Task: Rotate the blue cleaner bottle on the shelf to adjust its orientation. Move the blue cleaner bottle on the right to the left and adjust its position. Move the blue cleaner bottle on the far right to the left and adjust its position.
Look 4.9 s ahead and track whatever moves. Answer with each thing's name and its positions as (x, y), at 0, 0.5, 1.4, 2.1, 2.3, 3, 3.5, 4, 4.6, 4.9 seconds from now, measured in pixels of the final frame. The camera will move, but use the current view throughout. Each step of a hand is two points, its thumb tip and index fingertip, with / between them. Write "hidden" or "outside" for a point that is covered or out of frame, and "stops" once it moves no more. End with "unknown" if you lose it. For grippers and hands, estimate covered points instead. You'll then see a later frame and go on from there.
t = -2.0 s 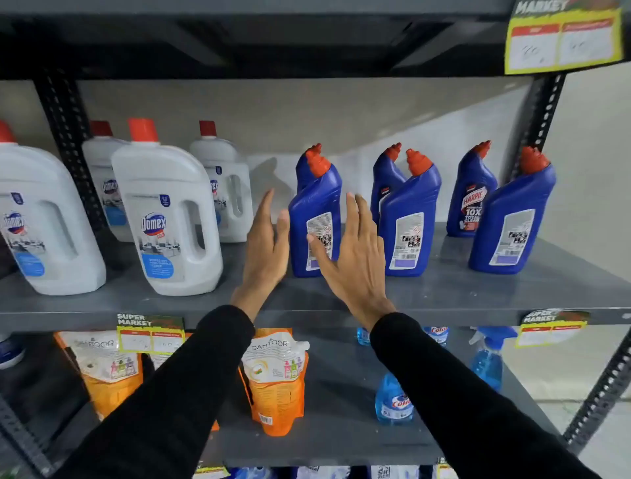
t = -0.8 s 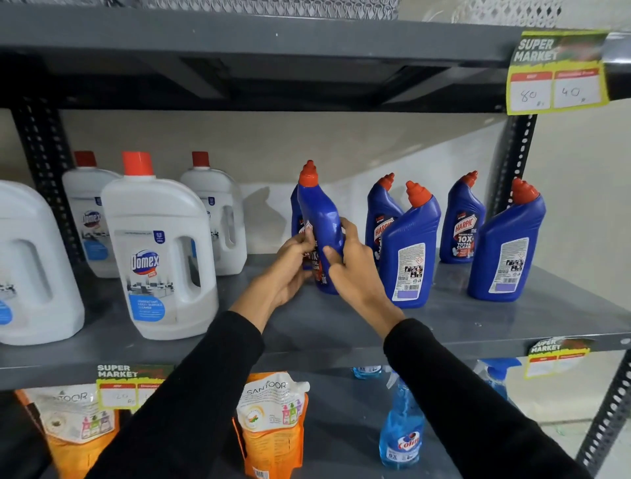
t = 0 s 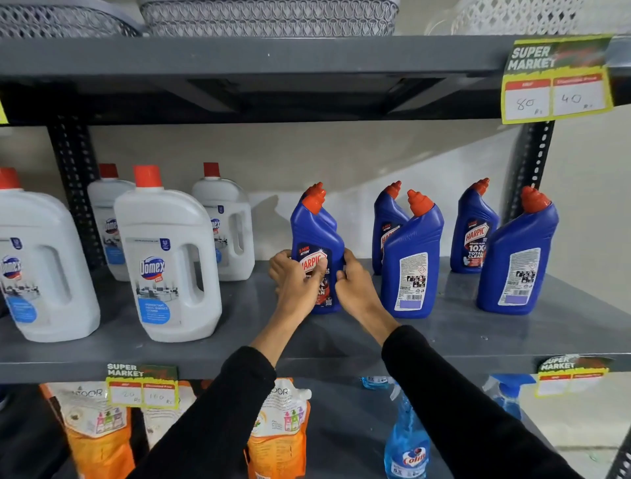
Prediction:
blue Harpic cleaner bottle: (411, 263) (411, 263) (419, 238) (422, 233) (423, 236) (410, 255) (412, 259) stops
blue Harpic cleaner bottle: (518, 259) (518, 259) (518, 259) (518, 259) (518, 259) (518, 259) (518, 259) (518, 259) (517, 248) (529, 229)
left hand: (323, 260)/(295, 254) (336, 252)/(297, 240) (409, 242)/(403, 236) (410, 220)/(421, 220) (404, 224)/(417, 222) (385, 248)/(392, 245) (386, 254)/(376, 237) (498, 259)/(485, 247) (499, 264)/(486, 250) (536, 237)/(521, 241)
right hand: (339, 274)/(331, 251) (347, 266)/(350, 236) (430, 253)/(433, 244) (430, 272)/(427, 235) (418, 274)/(443, 232) (414, 286)/(432, 253) (424, 292)/(441, 257) (543, 263)/(567, 237) (535, 265)/(536, 257) (537, 250)/(546, 237)

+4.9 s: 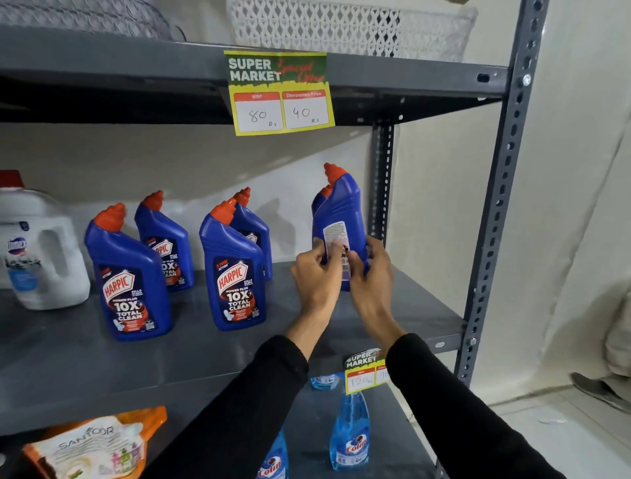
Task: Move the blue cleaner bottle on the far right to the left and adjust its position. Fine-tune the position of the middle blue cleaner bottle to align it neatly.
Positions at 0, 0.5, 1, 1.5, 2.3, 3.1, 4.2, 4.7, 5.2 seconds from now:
blue Harpic cleaner bottle: (234, 273) (234, 273) (234, 273) (234, 273) (234, 273) (234, 273) (248, 268) (245, 272) (243, 275)
blue Harpic cleaner bottle: (340, 233) (332, 237) (342, 234) (345, 255) (343, 256) (354, 264) stops
left hand: (344, 241)/(339, 245) (325, 241)/(333, 232) (321, 240)/(329, 234) (329, 258)/(330, 252) (332, 284)/(325, 276) (337, 292)/(321, 273) (234, 307)/(229, 297) (230, 313)/(224, 301) (118, 303)/(71, 281)
right hand: (349, 253)/(358, 239) (349, 263)/(363, 233) (341, 265)/(363, 243) (344, 285)/(363, 263) (367, 286)/(365, 270) (386, 281)/(387, 257) (271, 306)/(274, 289) (268, 310)/(275, 283) (173, 316)/(176, 283)

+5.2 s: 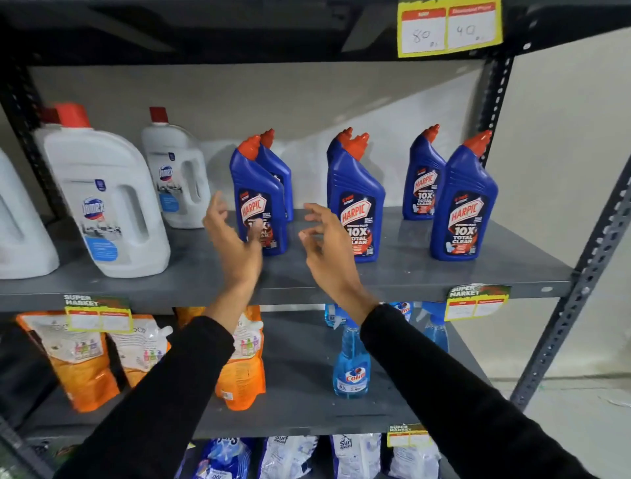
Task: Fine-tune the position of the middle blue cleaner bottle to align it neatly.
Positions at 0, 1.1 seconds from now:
left hand: (257, 221)/(223, 200) (253, 237)/(244, 227)
right hand: (303, 234)/(305, 207) (282, 246)/(288, 229)

